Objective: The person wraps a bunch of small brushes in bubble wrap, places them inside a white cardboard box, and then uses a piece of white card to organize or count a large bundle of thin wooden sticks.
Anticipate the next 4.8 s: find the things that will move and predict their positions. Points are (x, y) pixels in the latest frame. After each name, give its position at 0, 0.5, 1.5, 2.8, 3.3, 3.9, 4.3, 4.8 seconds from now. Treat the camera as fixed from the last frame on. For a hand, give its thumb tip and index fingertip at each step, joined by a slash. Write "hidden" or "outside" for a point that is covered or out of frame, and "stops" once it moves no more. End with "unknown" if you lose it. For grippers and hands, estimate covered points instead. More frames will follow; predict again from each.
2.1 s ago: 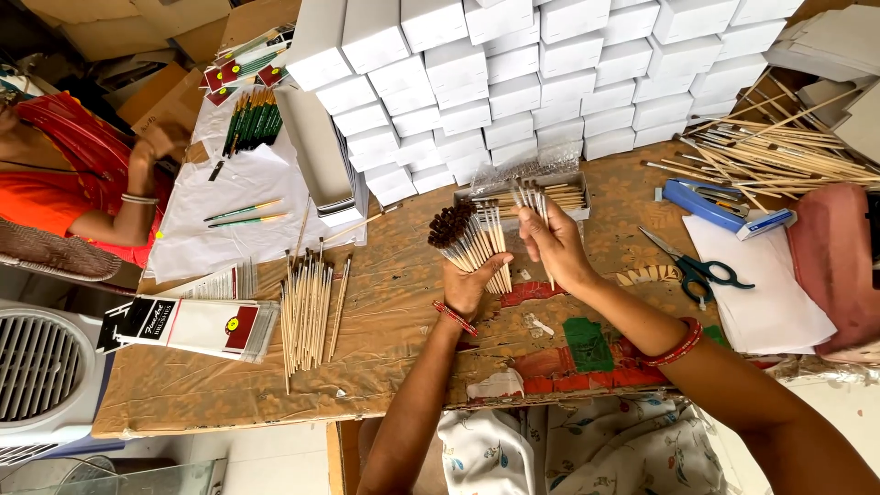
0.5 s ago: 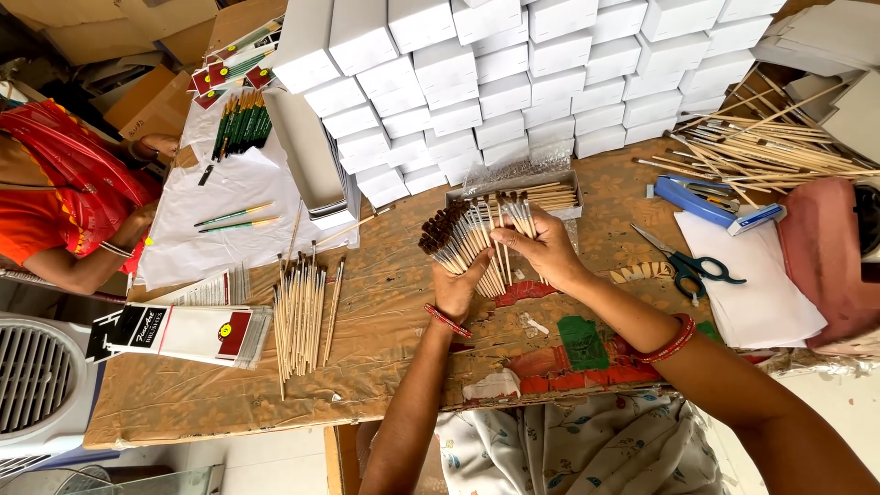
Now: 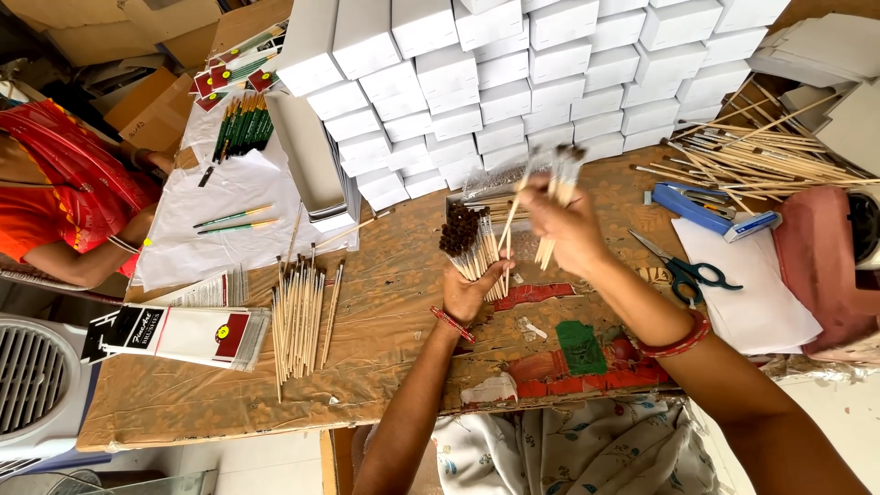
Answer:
bunch of brown-tipped brushes: hidden hidden hidden (525, 229) (528, 230) (532, 233) (523, 251) (536, 239)
small bunch of brushes: (554, 199) (553, 188) (528, 201) hidden hidden hidden hidden hidden
right hand: (529, 199)/(527, 195) (530, 200)/(522, 197) (519, 214)/(508, 187) (507, 243)/(501, 233) (526, 226)/(521, 227) (511, 242)/(504, 226) (510, 260)/(501, 250) (511, 250)/(505, 247)

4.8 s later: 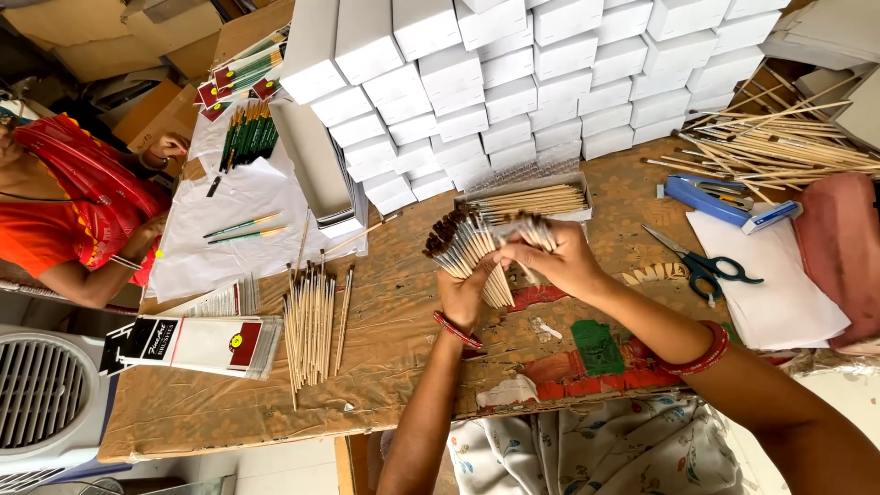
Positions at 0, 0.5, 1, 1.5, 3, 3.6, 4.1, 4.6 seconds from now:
right hand: (512, 250)/(506, 247) (525, 227)/(514, 220) (521, 231)/(514, 211) (523, 225)/(516, 200) (514, 244)/(511, 215) (511, 247)/(507, 222) (523, 234)/(517, 209) (521, 239)/(516, 223)

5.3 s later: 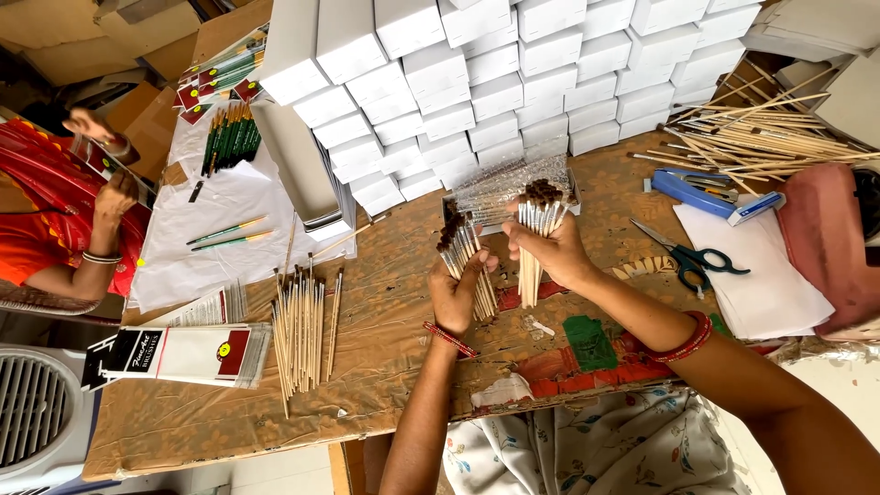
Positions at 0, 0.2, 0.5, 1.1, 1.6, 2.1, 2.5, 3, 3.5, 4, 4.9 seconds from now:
large bundle of wooden brushes: (465, 254) (466, 259) (466, 261) (464, 259) (459, 257) (448, 262) (315, 305) hidden hidden hidden hidden
bunch of brown-tipped brushes: (536, 231) (529, 236) (529, 236) (533, 236) (541, 239) (506, 236) (464, 289) (445, 311) (380, 336) (383, 331) (440, 327)
white cardboard box base: (513, 202) (513, 202) (513, 202) (513, 202) (513, 202) (513, 202) (513, 202) (513, 202) (498, 217) (485, 325) (506, 330)
bubble wrap sheet: (509, 184) (509, 184) (509, 184) (509, 184) (509, 184) (509, 184) (509, 184) (509, 184) (495, 202) (491, 308) (511, 349)
left hand: (479, 255)/(478, 237) (482, 256)/(475, 239) (485, 258)/(471, 236) (479, 257)/(481, 244) (476, 256)/(472, 234) (462, 257)/(470, 252) (362, 295)/(324, 280) (473, 318)/(476, 308) (411, 324)/(406, 329) (415, 334)/(410, 338) (469, 354)/(448, 324)
right hand: (513, 230)/(509, 209) (501, 242)/(494, 226) (500, 241)/(493, 223) (505, 239)/(503, 220) (511, 236)/(512, 222) (479, 244)/(475, 228) (448, 316)/(450, 310) (476, 363)/(438, 307) (510, 230)/(502, 229) (540, 318)/(535, 278) (555, 311)/(546, 288)

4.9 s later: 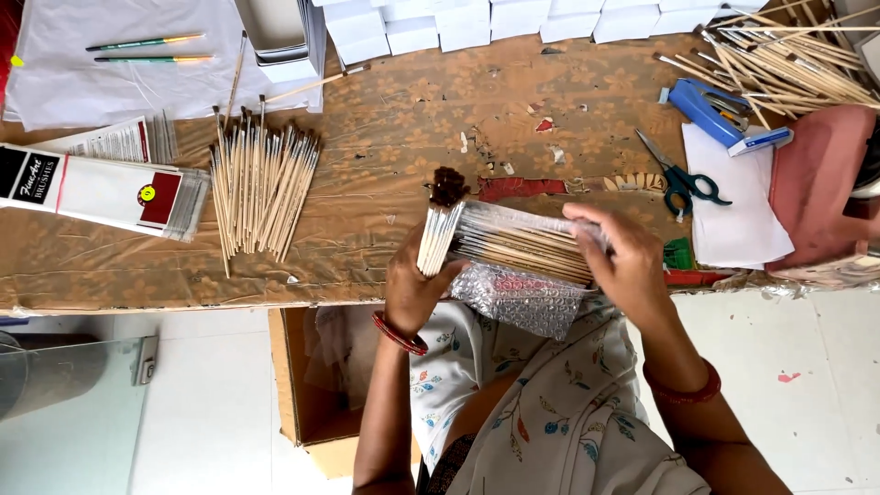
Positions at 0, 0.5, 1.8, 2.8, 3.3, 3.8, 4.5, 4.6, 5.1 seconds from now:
bunch of brown-tipped brushes: (439, 231) (452, 206) (351, 255) (439, 174) (464, 213) (507, 229) (512, 226) (512, 227) (521, 225)
bubble wrap sheet: (518, 268) (527, 244) (509, 239) stops
white paper sheet: hidden hidden hidden (764, 144) (550, 222) (516, 223) (538, 188) stops
left hand: (467, 266)/(448, 229) (484, 239)/(483, 214) (393, 249)/(384, 253) (450, 201)/(434, 188) (456, 242)/(451, 207) (481, 236)/(473, 215) (503, 245)/(489, 195) (504, 246)/(488, 200) (495, 235)/(500, 191)
right hand: (574, 236)/(572, 208) (513, 266)/(516, 242) (768, 319)/(704, 255) (711, 170)/(717, 162) (487, 257)/(470, 242) (553, 249)/(548, 238) (526, 251)/(541, 204) (523, 243)/(538, 202) (536, 250)/(546, 199)

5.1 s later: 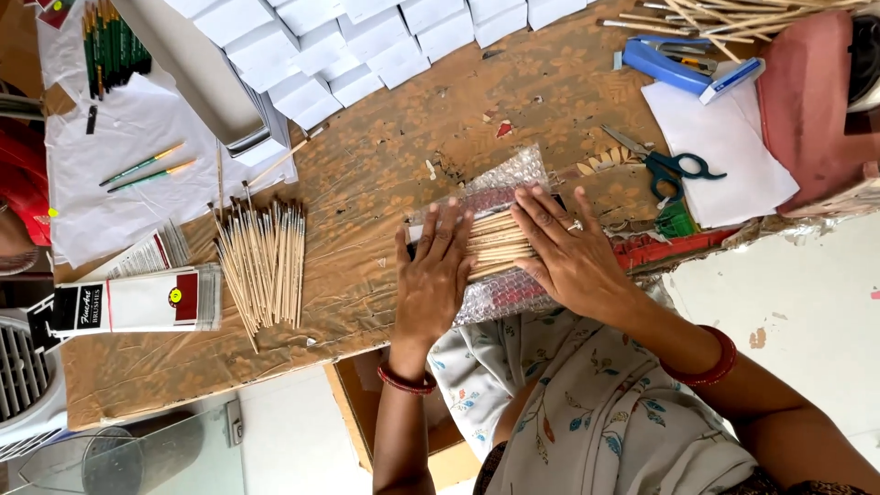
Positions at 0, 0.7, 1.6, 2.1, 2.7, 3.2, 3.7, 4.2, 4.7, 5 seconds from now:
white cardboard box base: (495, 243) (495, 243) (495, 243) (507, 244) (508, 236) (509, 243) (509, 231) (481, 244) stops
bubble wrap sheet: (495, 242) (495, 242) (495, 242) (512, 243) (521, 258) (508, 243) (512, 231) (474, 244) stops
white paper sheet: (718, 148) (730, 130) (508, 227) (515, 240) (518, 236) hidden hidden hidden hidden hidden
white cardboard box lid: (193, 76) (193, 76) (193, 76) (193, 76) (193, 76) (193, 76) (193, 76) (193, 76) (161, 52) (135, 76)
left hand: (473, 258)/(468, 215) (465, 256)/(464, 230) (501, 266)/(473, 226) (485, 257)/(475, 224) (501, 320)/(486, 276) (470, 269)/(428, 242) (499, 248)/(486, 204) (377, 164)/(387, 170) (232, 84)/(241, 97) (238, 138)/(228, 125)
right hand: (518, 262)/(514, 210) (682, 131)/(683, 120) (490, 279)/(475, 256) (534, 224)/(550, 179) (602, 268)/(572, 246) (567, 230)/(570, 207) (541, 240)/(524, 191) (532, 230)/(509, 188) (527, 231)/(503, 190) (530, 238)/(508, 199)

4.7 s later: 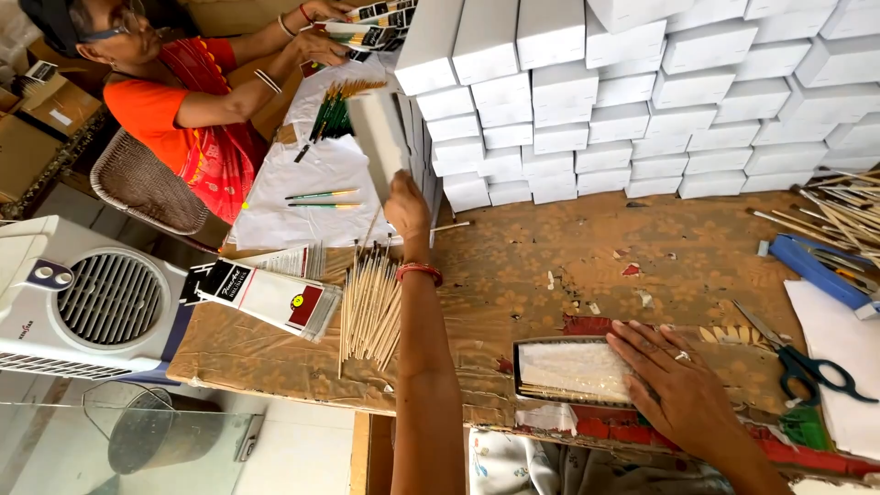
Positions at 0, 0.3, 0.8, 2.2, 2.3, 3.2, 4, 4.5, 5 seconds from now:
white cardboard box base: (584, 371) (584, 371) (619, 389) (603, 379) (603, 378) (635, 402) (770, 447) outside (871, 493)
bubble wrap sheet: (575, 368) (575, 368) (638, 387) hidden hidden hidden hidden hidden hidden
white cardboard box lid: (381, 140) (382, 164) (640, 264) (611, 365) (611, 364) (614, 380) (708, 414) (794, 453) (828, 467)
left hand: (414, 173)/(415, 183) (422, 220)/(419, 209) (589, 397)/(611, 360) (521, 408)/(514, 383) (522, 408)/(515, 387) unknown
right hand: (627, 378)/(614, 333) (627, 387)/(616, 343) (634, 317)/(626, 302) (516, 425)/(477, 363) (513, 422)/(474, 361) (649, 427)/(635, 334) outside outside outside

